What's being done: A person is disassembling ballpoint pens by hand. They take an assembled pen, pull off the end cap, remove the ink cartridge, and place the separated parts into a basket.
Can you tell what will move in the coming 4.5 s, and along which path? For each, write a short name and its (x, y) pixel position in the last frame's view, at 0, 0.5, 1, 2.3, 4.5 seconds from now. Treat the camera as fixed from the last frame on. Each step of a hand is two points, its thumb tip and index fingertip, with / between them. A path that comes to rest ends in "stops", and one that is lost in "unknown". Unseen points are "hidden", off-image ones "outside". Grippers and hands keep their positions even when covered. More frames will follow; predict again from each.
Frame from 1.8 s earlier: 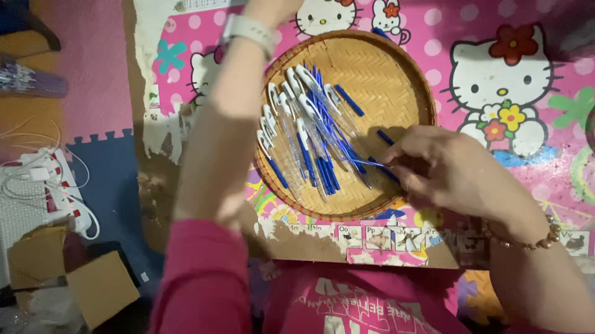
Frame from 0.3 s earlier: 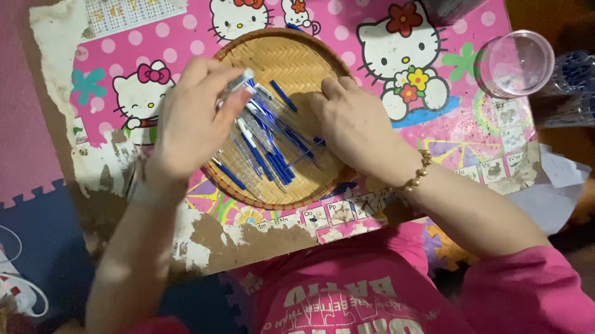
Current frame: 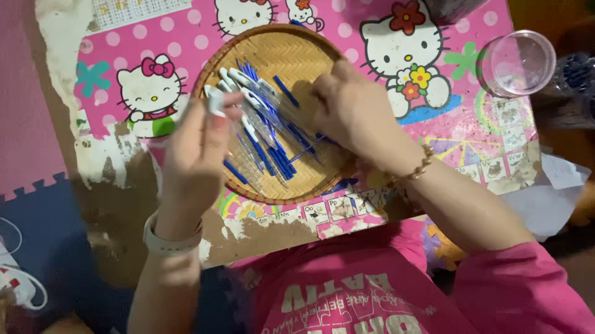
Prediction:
clear pen barrel with white clip: (218, 111) (175, 106) (197, 103) (200, 111) (204, 115)
small metal spring: hidden (350, 91) (321, 82) hidden hidden
left hand: (222, 112)/(240, 98) (149, 98)/(195, 87) (189, 96)/(202, 83) (190, 100)/(204, 89) (195, 105)/(210, 94)
right hand: (317, 95)/(318, 95) (350, 90)/(352, 85) (320, 85)/(323, 80) (317, 133)/(321, 126) (400, 117)/(402, 109)

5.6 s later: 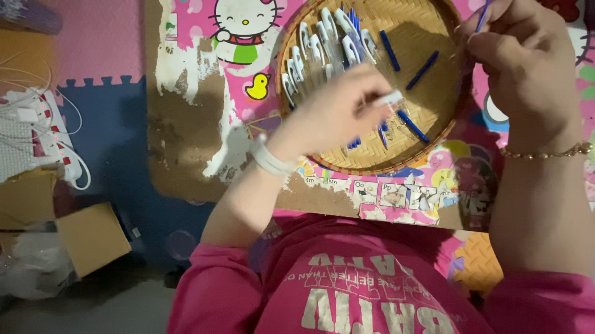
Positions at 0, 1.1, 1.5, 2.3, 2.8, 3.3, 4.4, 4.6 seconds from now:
clear pen barrel with white clip: (379, 103) (350, 61) (383, 85) (373, 81) (375, 81) (391, 88) (382, 83) (383, 84)
thin blue ink cartridge: (483, 17) (460, 62) (466, 88) (407, 86) (398, 80) (407, 86) hidden hidden
blue pen end cap: (423, 70) (423, 70) (423, 70) (423, 70) (423, 70) (423, 70) (455, 47) (449, 48)
left hand: (391, 111)/(391, 110) (377, 72)/(386, 68) (366, 87)/(402, 52) (365, 77)/(391, 40) (366, 71)/(391, 40) (391, 79)/(405, 48) (387, 95)/(401, 61) (387, 96)/(402, 64)
right hand: (472, 41)/(470, 38) (412, 63)/(417, 65) (420, 76)/(423, 77) (426, 78)/(407, 58) (409, 68)/(412, 61) (476, 58)/(483, 43) (467, 45)/(491, 22) (453, 51)/(476, 32)

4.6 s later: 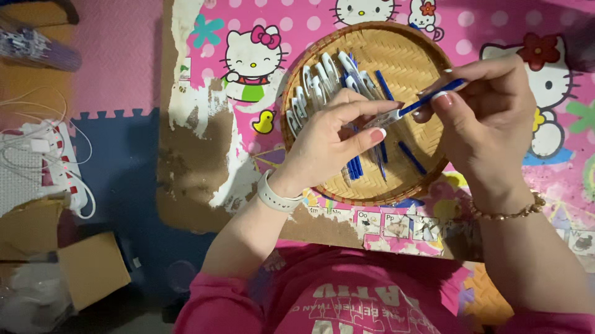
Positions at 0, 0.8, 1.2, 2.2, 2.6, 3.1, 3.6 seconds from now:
clear pen barrel with white clip: (377, 122) (375, 123) (385, 119) (389, 123) stops
blue pen end cap: (432, 96) (430, 93) (436, 82) (423, 95) (424, 93) (424, 97) (424, 98)
left hand: (381, 133)/(394, 105) (385, 136)/(391, 93) (378, 139)/(379, 128) (382, 146)/(384, 135) (383, 148)/(385, 136) (383, 152)/(385, 142) (384, 152)/(388, 141)
right hand: (438, 95)/(457, 79) (435, 88)/(449, 83) (444, 76)/(453, 72) (424, 91)/(428, 94) (428, 92)/(425, 88) (424, 98)/(419, 92) (427, 100)/(419, 95)

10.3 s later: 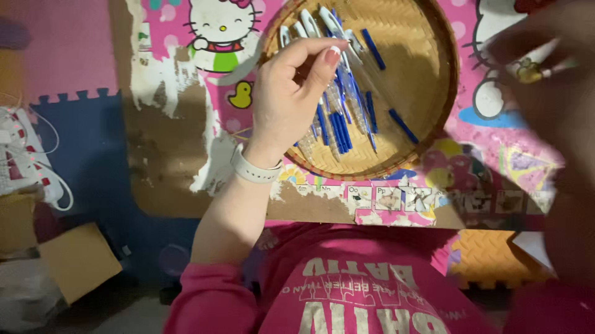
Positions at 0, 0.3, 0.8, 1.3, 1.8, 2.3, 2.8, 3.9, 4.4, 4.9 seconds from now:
clear pen barrel with white clip: (338, 37) (338, 37) (343, 64) (295, 41) (366, 89) (369, 108) (373, 108) (386, 107) (380, 104) (362, 64)
thin blue ink cartridge: (364, 116) (364, 116) (364, 116) (364, 116) (364, 116) (364, 116) (364, 116) (364, 116) (364, 116) (392, 78)
left hand: (333, 54)/(344, 47) (331, 58)/(343, 52) (345, 64)/(350, 40) (296, 33)/outside (360, 103)/(372, 79) (363, 124)/(382, 95) (368, 125)/(382, 96) (376, 126)/(390, 97) (374, 122)/(386, 95) (353, 87)/(359, 52)

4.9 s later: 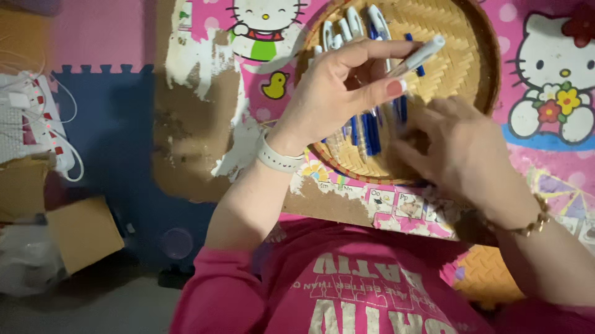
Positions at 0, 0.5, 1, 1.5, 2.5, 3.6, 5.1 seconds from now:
clear pen barrel with white clip: (407, 65) (415, 83) (421, 108) (425, 107) (413, 69) (414, 74) (419, 106)
thin blue ink cartridge: (453, 87) (484, 45) outside (550, 75) (415, 74) (417, 78) (427, 107)
blue pen end cap: (443, 131) (443, 131) (443, 131) (443, 131) (443, 131) (433, 122) (499, 80)
left hand: (402, 86)/(414, 51) (411, 99)/(426, 67) (414, 122)/(433, 97) (420, 122)/(438, 94) (407, 88)/(419, 55) (408, 90)/(422, 61) (416, 122)/(435, 92)
right hand: (397, 138)/(415, 128) (471, 107)/(471, 110) (495, 84)/(494, 86) (518, 82)/(556, 51) (431, 135)/(448, 128) (433, 131)/(442, 115) (482, 87)/(521, 65)

